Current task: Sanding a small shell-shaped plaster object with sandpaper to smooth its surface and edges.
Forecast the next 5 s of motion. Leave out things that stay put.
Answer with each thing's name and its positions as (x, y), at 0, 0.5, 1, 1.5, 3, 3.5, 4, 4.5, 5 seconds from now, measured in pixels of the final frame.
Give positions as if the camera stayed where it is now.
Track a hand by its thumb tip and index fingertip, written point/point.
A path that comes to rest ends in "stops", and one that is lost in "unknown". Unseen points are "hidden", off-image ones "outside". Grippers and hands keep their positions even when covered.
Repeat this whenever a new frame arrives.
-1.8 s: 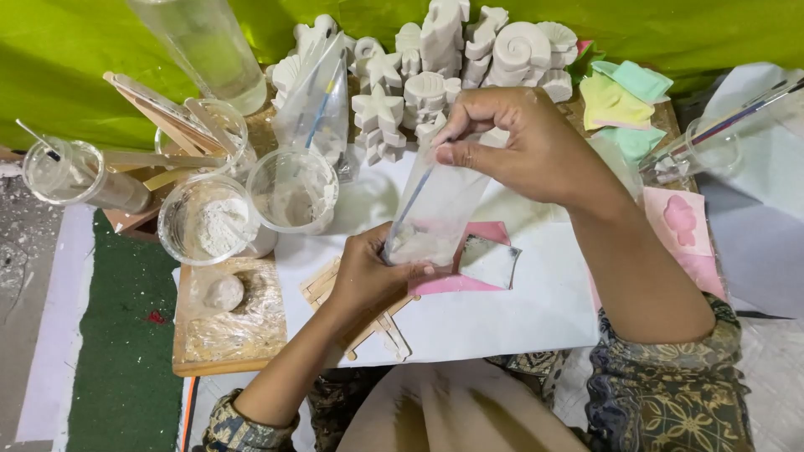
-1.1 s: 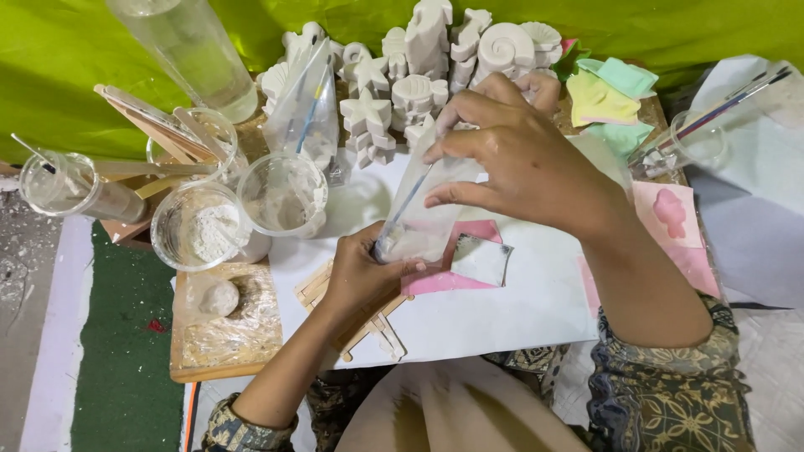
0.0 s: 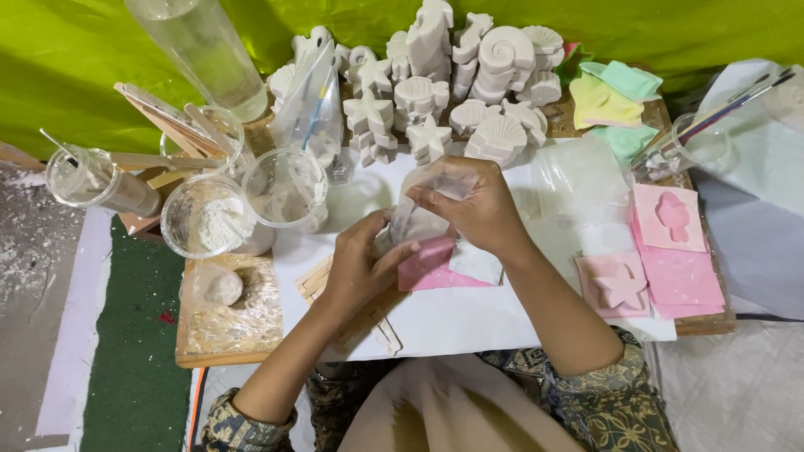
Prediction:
clear plastic bag with blue brush and plaster shapes: (423, 211) (433, 196) (438, 192) (434, 187) (437, 186) (441, 187) (449, 189) stops
left hand: (424, 243)/(405, 218) (420, 198)/(410, 193) (420, 190)/(406, 199) (430, 203)/(409, 200) (402, 176)/(402, 183) (402, 180)/(408, 176) (437, 217)/(421, 198) (438, 204)/(417, 191) (436, 203)/(428, 196)
right hand: (403, 190)/(408, 186) (420, 197)/(421, 152) (434, 173)/(435, 167) (452, 162)/(451, 142) (465, 159)/(479, 142) (483, 141)/(483, 132) (487, 137)/(497, 123) (463, 161)/(490, 115) (488, 141)/(499, 114)

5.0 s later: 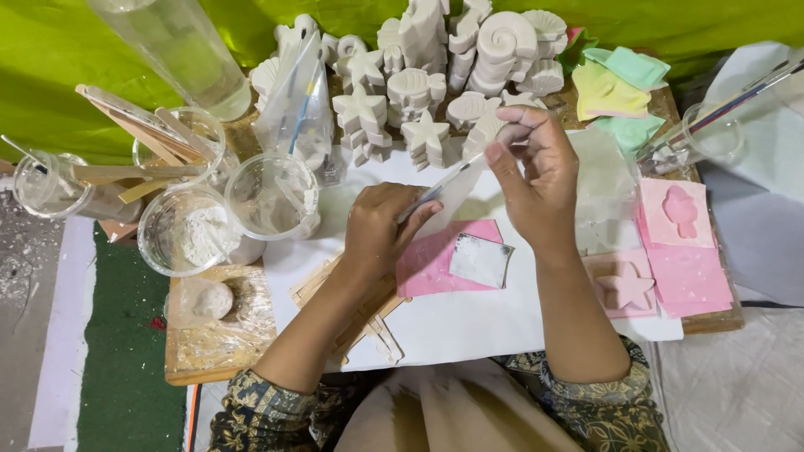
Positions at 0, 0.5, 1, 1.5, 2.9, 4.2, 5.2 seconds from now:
clear plastic bag with blue brush and plaster shapes: (450, 191) (439, 192) (428, 199) (432, 195) (425, 204) (308, 177) (294, 152)
nearly empty clear plastic cup with spoon: (274, 198) (274, 198) (274, 198) (274, 198) (274, 196) (242, 332) (222, 348)
left hand: (433, 207)/(425, 200) (431, 200)/(414, 190) (412, 211)/(402, 198) (413, 203)/(405, 197) (304, 243)/(292, 227) (236, 390)/(244, 378) (230, 389)/(183, 414)
right hand: (490, 145)/(502, 114) (466, 157)/(460, 155) (472, 150)/(462, 152) (473, 148)/(466, 151) (421, 204)/(427, 194) (293, 157)/(352, 173) (284, 123)/(291, 63)

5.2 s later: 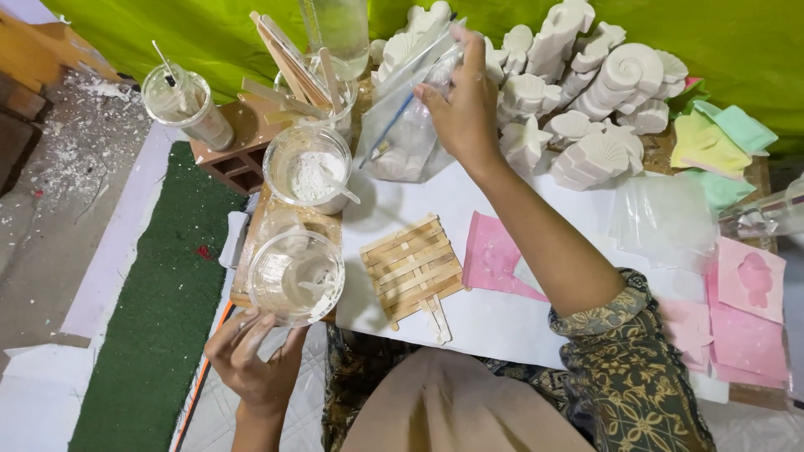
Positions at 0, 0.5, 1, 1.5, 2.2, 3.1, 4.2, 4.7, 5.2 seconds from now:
woven popsicle-stick fan: (412, 270) (412, 270) (412, 270) (406, 269) (415, 247) stops
dusty pink paper sheet: (500, 259) (500, 259) (500, 259) (500, 259) (500, 259) (543, 244) (550, 239) (593, 227) (592, 238)
left hand: (301, 314)/(267, 320) (306, 314)/(261, 321) (323, 335)/(249, 332) (443, 347)/(443, 338) (431, 310)/(443, 304) (492, 264)/(488, 230) (498, 231)/(504, 221) (514, 242)/(497, 199) (520, 243)/(548, 232)
right hand: (419, 87)/(449, 33) (425, 78)/(434, 39) (435, 62)/(452, 19) (434, 283)/(418, 234) (532, 242)/(545, 203) (591, 260)/(591, 256) (610, 255)/(598, 247) (637, 272)/(630, 259) (634, 285)/(631, 271)

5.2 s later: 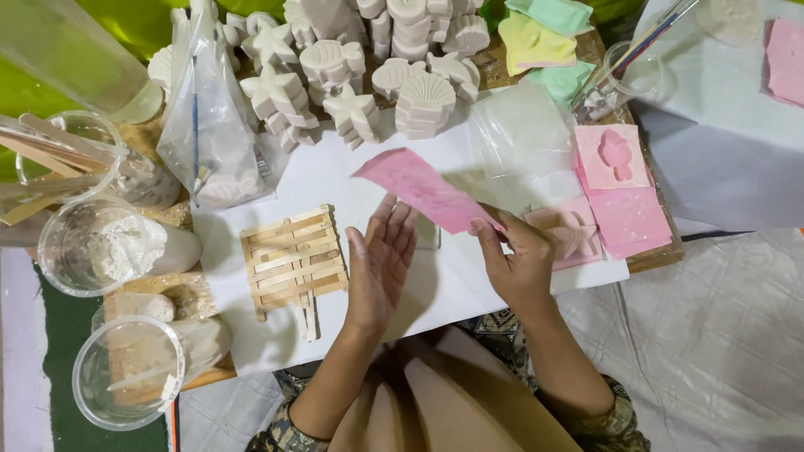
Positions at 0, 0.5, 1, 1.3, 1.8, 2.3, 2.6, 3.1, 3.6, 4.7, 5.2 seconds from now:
dusty pink paper sheet: (425, 190) (636, 183) (774, 226) (779, 223) (789, 207) (735, 214) (721, 217) (734, 215) (626, 193) stops
pale pink silicone mold with oval animal cavity: (612, 156) (612, 156) (612, 156) (612, 156) (618, 151) (640, 147) (628, 162) (634, 165) (615, 166) (550, 95) (520, 50)
left hand: (343, 231)/(392, 198) (562, 262)/(554, 215) (700, 266)/(649, 213) (703, 258)/(641, 197) (706, 250)/(644, 187) (715, 251)/(659, 186) (695, 261)/(644, 204) (700, 269)/(645, 207) (631, 218)/(609, 193) (523, 190)/(490, 146) (406, 274)/(392, 255)
right hand: (481, 219)/(472, 207) (639, 245)/(675, 213) (728, 274)/(773, 263) (718, 268)/(764, 253) (704, 243)/(748, 221) (668, 241)/(709, 214) (653, 238)/(688, 216) (664, 233)/(700, 218) (648, 173)/(658, 174) (555, 123)/(572, 65) (518, 70)/(531, 39)

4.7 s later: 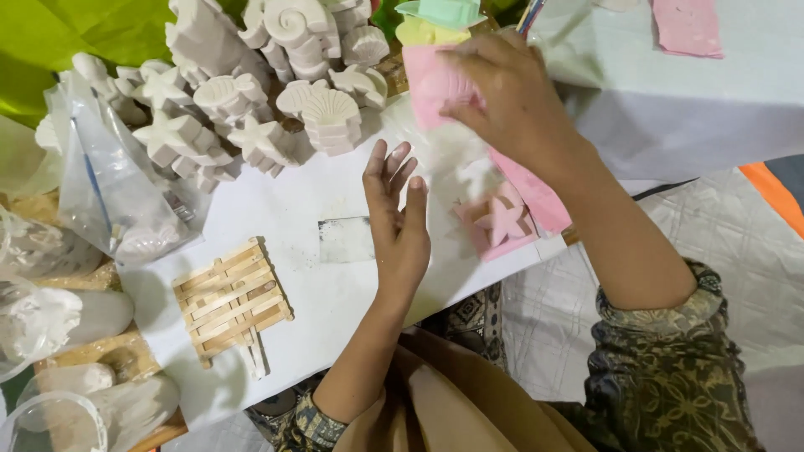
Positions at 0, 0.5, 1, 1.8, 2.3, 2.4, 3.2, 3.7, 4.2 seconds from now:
woven popsicle-stick fan: (232, 300) (232, 300) (232, 300) (238, 296) (236, 283) (235, 281) (307, 247) (223, 254) (186, 269)
small whitened sandpaper square: (345, 240) (345, 240) (345, 240) (397, 214) (490, 199) (478, 199) (494, 194) stops
pale pink silicone mold with oval animal cavity: (440, 85) (419, 48) (423, 54) stops
left hand: (414, 182)/(383, 145) (316, 285)/(300, 270) (242, 284)/(218, 266) (254, 355)/(203, 344) (230, 353)/(166, 362) (225, 356)/(156, 366) (285, 328)/(245, 332) (234, 335)/(197, 365) (206, 337)/(168, 370)
right hand: (444, 112)/(444, 55) (421, 67)/(424, 36) (369, 101)/(368, 77) (399, 213)/(389, 185) (499, 200)/(502, 170) (464, 218)/(461, 191) (437, 252)/(449, 205) (389, 286)/(407, 232) (376, 252)/(394, 202)

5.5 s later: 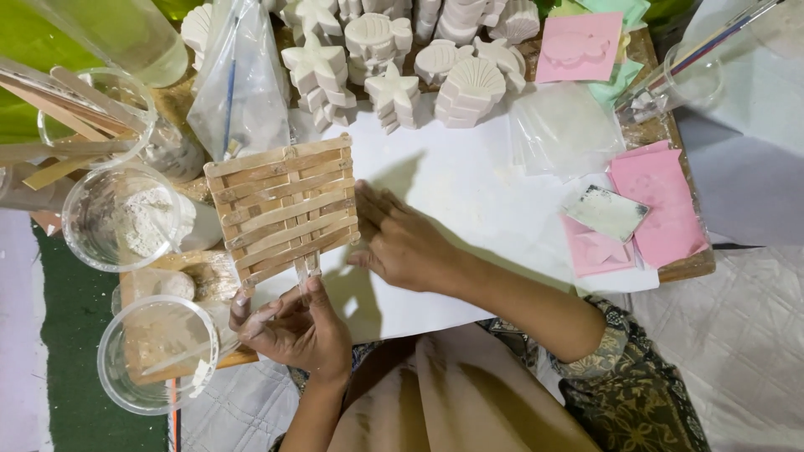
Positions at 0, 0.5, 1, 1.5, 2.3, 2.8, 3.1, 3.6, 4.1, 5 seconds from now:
woven popsicle-stick fan: (285, 208) (289, 207) (289, 207) (293, 208) (311, 207) (439, 217) (505, 231) stops
left hand: (310, 284)/(281, 310) (312, 283)/(283, 309) (311, 282)/(282, 308) (312, 281)/(285, 306) (317, 279)/(311, 282) (415, 298)/(399, 274) (484, 312)/(469, 267) (505, 319)/(517, 293) (326, 344)/(351, 349) (300, 337)/(325, 340)
right hand: (345, 260)/(350, 201) (423, 279)/(450, 214) (423, 285)/(445, 222) (396, 321)/(423, 249) (369, 330)/(384, 257) (481, 236)/(505, 193) (556, 239)/(560, 201) (538, 256)/(545, 211) (375, 331)/(394, 261) (346, 295)/(336, 235)

